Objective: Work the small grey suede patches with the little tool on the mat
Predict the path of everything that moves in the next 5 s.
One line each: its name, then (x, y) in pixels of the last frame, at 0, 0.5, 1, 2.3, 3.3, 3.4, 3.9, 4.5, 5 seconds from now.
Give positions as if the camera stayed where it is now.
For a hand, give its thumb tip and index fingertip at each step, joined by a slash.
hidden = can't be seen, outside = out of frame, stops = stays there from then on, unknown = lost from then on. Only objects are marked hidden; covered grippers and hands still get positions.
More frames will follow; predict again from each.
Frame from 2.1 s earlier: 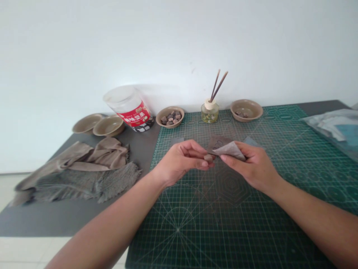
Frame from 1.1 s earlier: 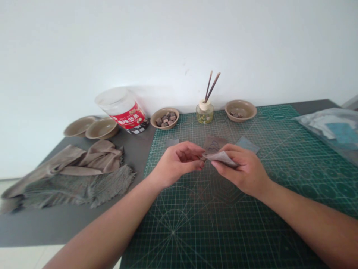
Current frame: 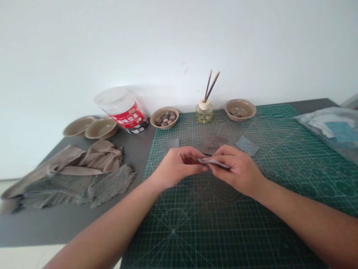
worn grey suede patch: (214, 162) (215, 162) (208, 161) (205, 164) (213, 157) (213, 155) (216, 158) (206, 160) (212, 154)
left hand: (208, 172)/(206, 162) (207, 169)/(206, 160) (204, 164)/(202, 158) (202, 162)/(198, 164) (202, 162)/(198, 161) (202, 161)/(196, 157) (204, 159)/(200, 157) (202, 161)/(198, 164) (203, 162)/(198, 162)
right hand: (211, 168)/(203, 163) (213, 165)/(205, 160) (212, 166)/(200, 157) (211, 169)/(200, 156) (217, 161)/(205, 148) (219, 159)/(207, 146) (220, 161)/(206, 147) (215, 167)/(198, 154) (217, 160)/(203, 144)

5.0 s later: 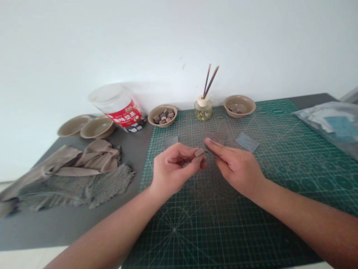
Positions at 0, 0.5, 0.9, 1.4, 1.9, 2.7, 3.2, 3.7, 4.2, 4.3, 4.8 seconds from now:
small brown bead: (199, 152) (199, 154) (198, 155) (192, 151) (185, 146) (204, 167) (203, 174) (200, 174) (209, 175) (202, 175) (206, 178)
worn grey suede patch: (211, 152) (201, 162) (210, 154) (202, 161) (210, 159) (201, 174) stops
left hand: (203, 159)/(197, 159) (201, 161)/(196, 163) (203, 161)/(194, 162) (201, 161)/(195, 161) (192, 152)/(182, 154) (198, 162)/(199, 162) (196, 174)/(199, 167) stops
right hand: (217, 157)/(203, 142) (213, 167)/(197, 153) (216, 159)/(201, 144) (214, 165)/(198, 151) (210, 159)/(204, 147) (205, 173)/(202, 168) (203, 180)/(200, 175) (203, 179)/(202, 176) (205, 180)/(204, 178) stops

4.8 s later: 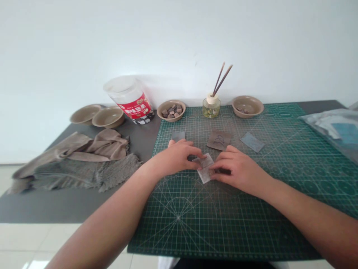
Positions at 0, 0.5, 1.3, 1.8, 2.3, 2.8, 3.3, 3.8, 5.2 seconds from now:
small brown bead: (211, 172) (213, 167) (206, 172) (213, 165) (209, 176) (206, 177) (212, 163) (216, 159) (204, 178)
right hand: (211, 176)/(210, 172) (214, 173)/(212, 168) (209, 174)/(208, 171) (212, 172)/(211, 170) (212, 178)/(210, 176) (210, 181)/(208, 179) (213, 171)/(212, 169) (216, 162)/(216, 159) (208, 180)/(209, 179)

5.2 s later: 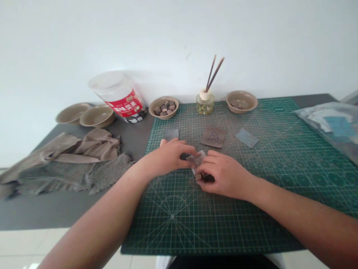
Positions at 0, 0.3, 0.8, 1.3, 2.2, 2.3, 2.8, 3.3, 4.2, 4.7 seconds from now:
small brown bead: (198, 176) (198, 177) (206, 163) (204, 160) (208, 162) (205, 165) (200, 172) (202, 156) (180, 129) (179, 129)
worn grey suede patch: (197, 163) (198, 162) (200, 167) (200, 166) (200, 166) (199, 166) (198, 165) (201, 167) (200, 165) (202, 171)
left hand: (195, 166)/(199, 159) (196, 166)/(198, 159) (197, 167)/(198, 159) (197, 167)/(198, 159) (196, 166)/(198, 158) (196, 166)/(198, 158) (196, 166)/(198, 159) (196, 163)/(198, 156) (180, 133)/(178, 133) (178, 133)/(177, 132)
right hand: (203, 178)/(203, 177) (203, 180)/(202, 179) (205, 170)/(204, 167) (207, 167)/(207, 165) (209, 167)/(208, 165) (209, 167)/(208, 166) (204, 172)/(205, 170) (203, 161)/(203, 158) (203, 174)/(201, 157) (208, 175)/(200, 159)

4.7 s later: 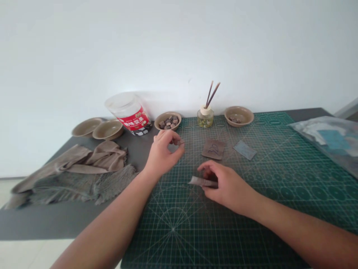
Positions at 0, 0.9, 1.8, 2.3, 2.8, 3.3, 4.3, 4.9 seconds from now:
small brown bead: (181, 142) (165, 134) (159, 132) (158, 130) (186, 144) (211, 153) (205, 151) hidden
worn grey suede patch: (202, 182) (203, 175) (172, 154) (181, 148) (192, 140) stops
grey suede patch: (174, 149) (174, 149) hidden hidden (194, 136) (221, 143) (214, 150) (215, 153)
left hand: (180, 146)/(179, 145) (167, 136)/(163, 135) (160, 133)/(155, 133) (159, 133)/(154, 133) (188, 147)/(184, 144) (213, 158)/(213, 156) (209, 155)/(205, 153) (211, 160)/(208, 154)
right hand: (208, 186)/(200, 171) (209, 181)/(202, 169) (170, 162)/(173, 151) (167, 154)/(172, 151) (200, 136)/(203, 139) (216, 149)/(219, 149) (213, 155)/(208, 152) (213, 157)/(206, 154)

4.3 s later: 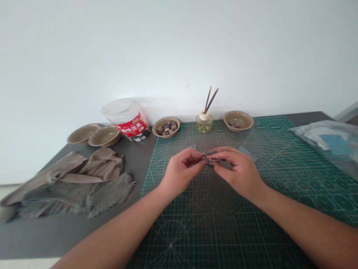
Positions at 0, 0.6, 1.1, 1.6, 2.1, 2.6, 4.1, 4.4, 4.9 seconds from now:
grey suede patch: (214, 159) (216, 162) (217, 165) (219, 167) (218, 167) (218, 167) (224, 161) (220, 164) (209, 166)
left hand: (209, 163)/(205, 161) (212, 169)/(208, 162) (211, 171)/(210, 164) (212, 170)/(211, 164) (213, 176)/(209, 167) (212, 175)/(209, 166) (209, 173)/(205, 163) (210, 168)/(204, 164) (207, 165)/(201, 167)
right hand: (214, 164)/(207, 160) (213, 166)/(206, 162) (213, 167)/(205, 164) (213, 171)/(207, 165) (212, 172)/(208, 169) (212, 174)/(206, 168) (218, 163)/(212, 159) (217, 165)/(206, 157) (215, 174)/(201, 157)

